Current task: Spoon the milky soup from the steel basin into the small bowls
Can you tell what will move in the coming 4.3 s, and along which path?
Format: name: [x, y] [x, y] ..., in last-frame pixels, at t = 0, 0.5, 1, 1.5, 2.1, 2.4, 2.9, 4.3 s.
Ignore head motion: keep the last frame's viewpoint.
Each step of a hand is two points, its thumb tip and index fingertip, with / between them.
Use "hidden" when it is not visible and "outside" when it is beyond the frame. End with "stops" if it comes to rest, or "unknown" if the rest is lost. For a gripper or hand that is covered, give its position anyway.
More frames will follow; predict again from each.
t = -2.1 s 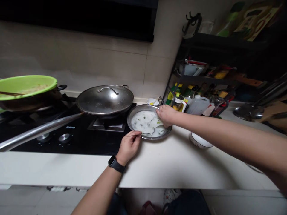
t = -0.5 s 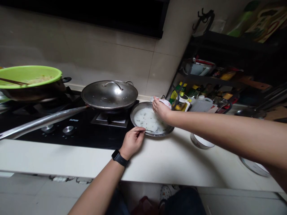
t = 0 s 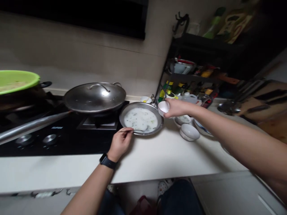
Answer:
small white bowl with dark rim: [164, 108] [216, 144] [213, 146] [215, 149] stops
small white bowl with dark rim: [183, 120] [183, 120] [183, 120] [183, 117] [180, 117] [179, 116] [178, 115] [155, 108]
right hand: [165, 117]/[165, 102] [214, 151]/[216, 135] [209, 154]/[215, 140] [182, 122]/[189, 115] [176, 122]/[180, 115] [176, 122]/[179, 114] [175, 120]/[178, 112] [151, 114]/[148, 106]

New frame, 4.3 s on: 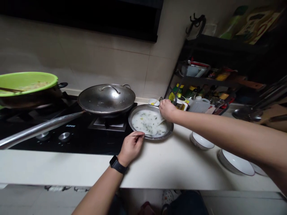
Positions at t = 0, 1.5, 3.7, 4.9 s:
long metal spoon: [144, 135] [144, 135] [150, 134] [151, 136]
small white bowl with dark rim: [165, 112] [166, 106] [271, 150] outside
left hand: [143, 135]/[146, 136] [142, 135]/[145, 135] [151, 137]/[148, 135] [152, 138]/[150, 137]
right hand: [160, 117]/[157, 109] [159, 117]/[154, 110] [255, 141]/[272, 143] unknown

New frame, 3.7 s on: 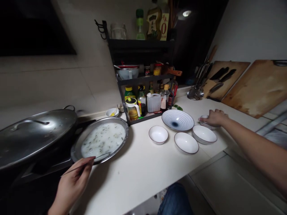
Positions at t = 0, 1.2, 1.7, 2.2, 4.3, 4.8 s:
long metal spoon: [93, 159] [92, 162] [92, 160] [92, 159] [121, 122] [139, 127]
wide blue-patterned bowl: [178, 121] hidden hidden [153, 127] [147, 130] [147, 130]
left hand: [91, 164]/[93, 160] [90, 166]/[93, 163] [90, 163]/[94, 162] [89, 162]/[94, 161] [108, 118]/[106, 119] [136, 137]/[139, 135]

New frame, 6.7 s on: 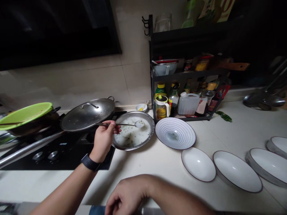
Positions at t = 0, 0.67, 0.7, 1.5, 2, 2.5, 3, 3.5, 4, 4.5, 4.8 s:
long metal spoon: [124, 125] [150, 124] [151, 125] [140, 123] [128, 127] [129, 126] [130, 128] [136, 123] [152, 126] [153, 128] [154, 130]
left hand: [116, 121]/[114, 122] [144, 120]/[141, 121] [146, 121]/[143, 121] [135, 125]/[134, 125] [125, 127]/[124, 127] [124, 126]/[123, 126] [125, 125]/[123, 126] [129, 119]/[126, 119] [148, 125]/[148, 124] [148, 131]/[150, 128] [149, 135]/[153, 133]
right hand: outside outside outside outside [113, 201]/[113, 197] [140, 147]/[141, 153] [135, 155]/[140, 161] [137, 152]/[141, 158] [137, 156]/[137, 157] [141, 148]/[142, 148] [141, 149]/[142, 150]

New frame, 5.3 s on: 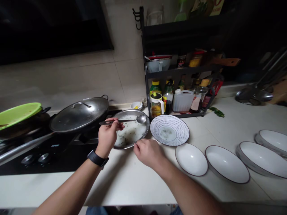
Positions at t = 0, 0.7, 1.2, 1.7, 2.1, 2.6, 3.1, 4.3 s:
long metal spoon: [126, 121] [121, 128] [123, 127] [135, 120] [147, 124] [129, 120] [124, 126] [152, 125]
left hand: [119, 119]/[117, 120] [117, 126]/[116, 127] [117, 124]/[115, 125] [127, 116]/[123, 117] [144, 124]/[144, 123] [124, 120]/[123, 121] [119, 124]/[117, 125] [149, 129]/[152, 127]
right hand: [136, 144]/[138, 147] [132, 146]/[134, 146] [132, 146]/[133, 145] [128, 153]/[133, 155] [129, 153]/[130, 151] [129, 151]/[133, 153] [129, 150]/[134, 154] [130, 152]/[129, 147]

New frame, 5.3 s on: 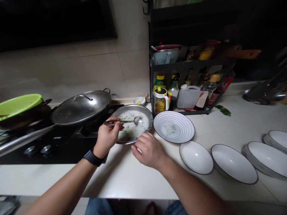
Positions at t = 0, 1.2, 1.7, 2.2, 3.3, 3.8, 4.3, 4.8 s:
long metal spoon: [125, 122] [150, 118] [141, 117] [126, 120] [150, 117] [137, 116] [131, 118] [128, 116]
left hand: [121, 121]/[120, 121] [147, 115]/[146, 114] [136, 121]/[137, 118] [122, 120]/[122, 121] [147, 114]/[145, 114] [132, 119]/[132, 115] [128, 119]/[126, 118] [122, 113]/[119, 113]

